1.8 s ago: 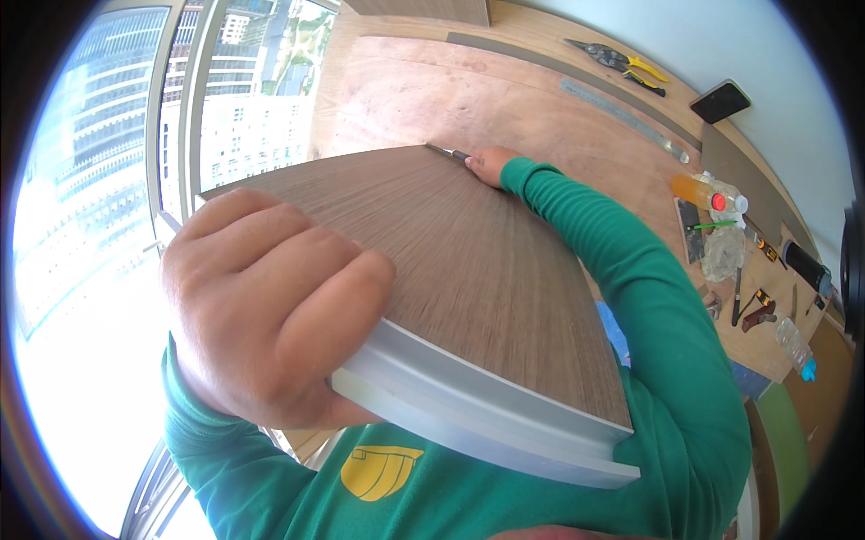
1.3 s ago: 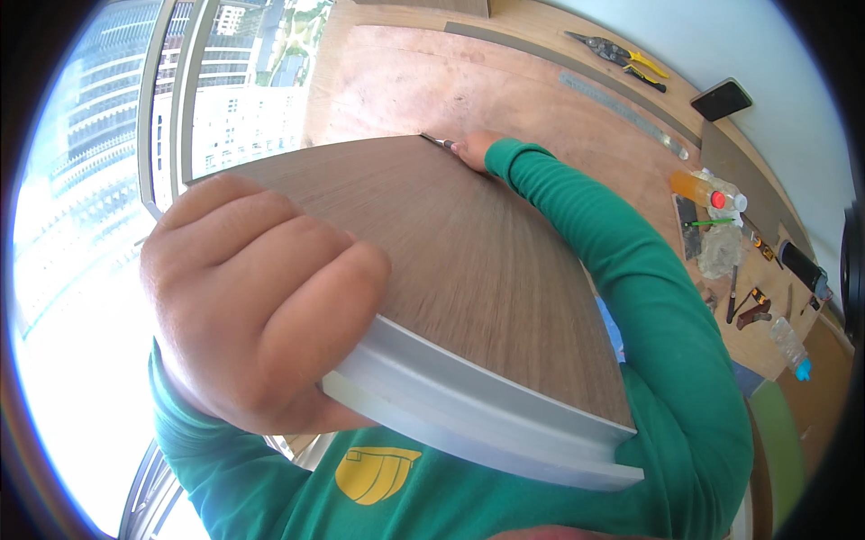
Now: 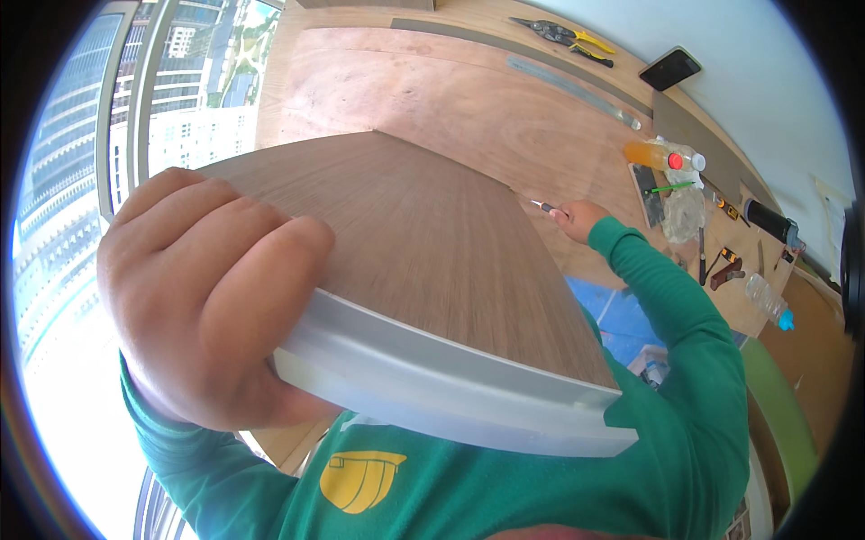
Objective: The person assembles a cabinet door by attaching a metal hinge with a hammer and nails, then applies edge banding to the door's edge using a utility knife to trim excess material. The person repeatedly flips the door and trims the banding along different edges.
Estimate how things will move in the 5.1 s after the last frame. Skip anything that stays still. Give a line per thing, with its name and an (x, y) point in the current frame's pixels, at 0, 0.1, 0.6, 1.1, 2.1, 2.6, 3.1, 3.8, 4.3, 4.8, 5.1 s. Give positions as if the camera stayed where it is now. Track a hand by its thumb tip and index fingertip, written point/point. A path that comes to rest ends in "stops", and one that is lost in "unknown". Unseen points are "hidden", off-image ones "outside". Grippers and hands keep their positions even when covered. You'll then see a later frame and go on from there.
wood-grain cabinet door with aluminum handle: (419, 256) (422, 265) (418, 258) (415, 247) (420, 252) (438, 274) (441, 276) (454, 278) (450, 273) (448, 265) (444, 264)
black and orange utility knife: (553, 211) (555, 213) (494, 178) (478, 173) (548, 210) (555, 219) (553, 220) (567, 215) (440, 144) (412, 147) (408, 146)
left hand: (385, 348)/(305, 247) (385, 351)/(306, 253) (412, 363)/(304, 259) (416, 368)/(308, 251) (412, 365)/(305, 255) (420, 373)/(318, 274) (390, 358)/(322, 278) (398, 363)/(320, 283) (421, 366)/(334, 272) (427, 364)/(333, 267) (430, 360)/(331, 266)
right hand: (554, 214)/(564, 222) (555, 217)/(565, 224) (494, 179)/(501, 186) (476, 173)/(489, 183) (548, 214)/(562, 223) (554, 221)/(566, 230) (555, 228)/(561, 230) (567, 216)/(565, 218) (437, 146)/(443, 154) (410, 146)/(423, 154) (407, 146)/(420, 153)

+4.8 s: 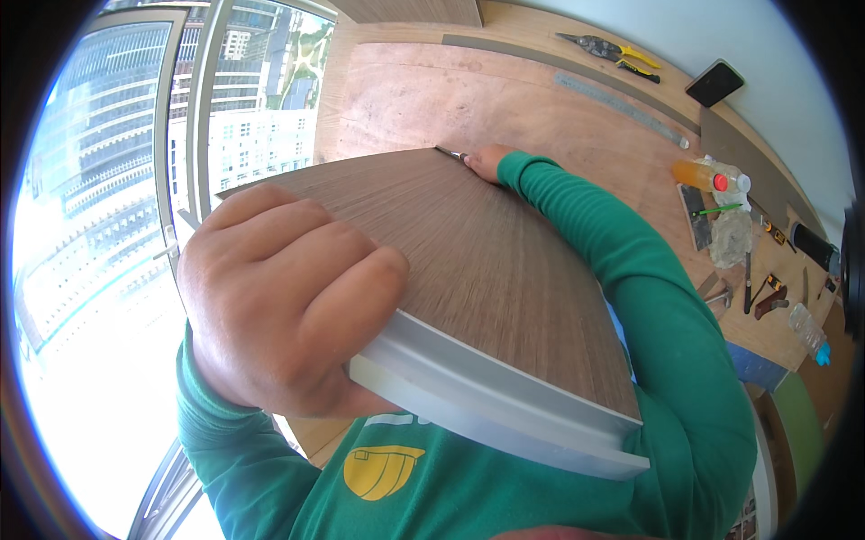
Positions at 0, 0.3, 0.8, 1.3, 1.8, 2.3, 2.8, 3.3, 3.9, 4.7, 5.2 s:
wood-grain cabinet door with aluminum handle: (473, 277) (470, 276) (464, 282) (462, 282) (463, 284) (466, 285) (465, 281) (463, 277) (462, 274) (458, 296) (457, 299)
black and orange utility knife: (465, 159) (461, 158) (489, 172) (545, 199) (594, 230) (614, 239) (481, 157) (466, 159) (466, 159) (556, 206) (591, 228)
left hand: (448, 364)/(372, 272) (451, 360)/(370, 271) (445, 369)/(371, 268) (439, 370)/(368, 276) (455, 389)/(364, 276) (447, 381)/(364, 280) (456, 372)/(372, 278) (464, 369)/(370, 279) (455, 365)/(370, 269) (446, 393)/(363, 291) (440, 386)/(363, 297)
right hand: (464, 158)/(476, 167) (460, 159)/(474, 166) (489, 170)/(504, 174) (543, 199)/(557, 208) (590, 229)/(601, 237) (611, 238)/(616, 244) (481, 158)/(492, 166) (465, 159)/(478, 167) (464, 160)/(482, 168) (555, 206)/(567, 216) (592, 233)/(602, 239)

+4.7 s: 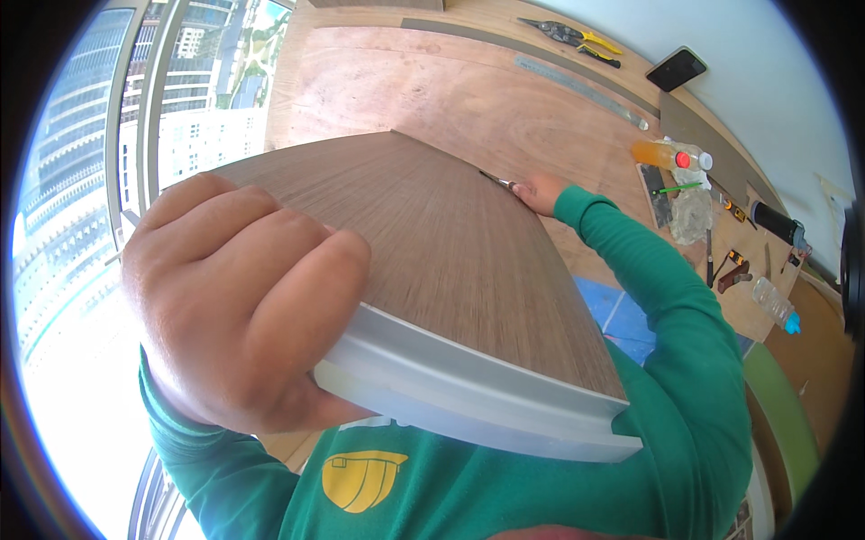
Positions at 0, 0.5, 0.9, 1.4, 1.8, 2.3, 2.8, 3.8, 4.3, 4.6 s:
black and orange utility knife: (514, 188) (551, 210) (575, 209) (428, 142) (421, 142) (457, 158) (542, 205) (417, 143) (445, 154) (487, 176)
left hand: (432, 378)/(330, 263) (424, 370)/(330, 269) (423, 361)/(331, 270) (427, 367)/(333, 270) (433, 360)/(336, 265) (422, 347)/(338, 251) (413, 356)/(330, 265) (425, 373)/(333, 271) (424, 366)/(332, 262) (412, 363)/(327, 267)
right hand: (513, 188)/(525, 197) (551, 213)/(561, 220) (569, 211)/(576, 218) (428, 143)/(438, 150) (420, 144)/(431, 151) (459, 160)/(474, 164) (539, 202)/(553, 215) (416, 144)/(430, 150) (446, 154)/(460, 156) (486, 177)/(500, 183)

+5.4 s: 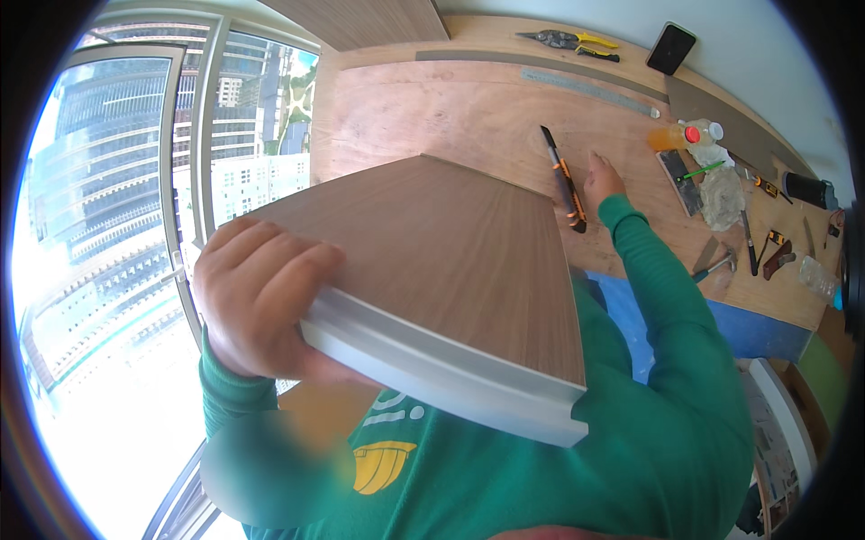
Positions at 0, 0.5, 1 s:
left hand: (401, 372)/(323, 262) (367, 421)/(308, 257) (389, 396)/(313, 248)
right hand: (584, 168)/(586, 153) (553, 198)/(570, 192) (555, 197)/(563, 187)

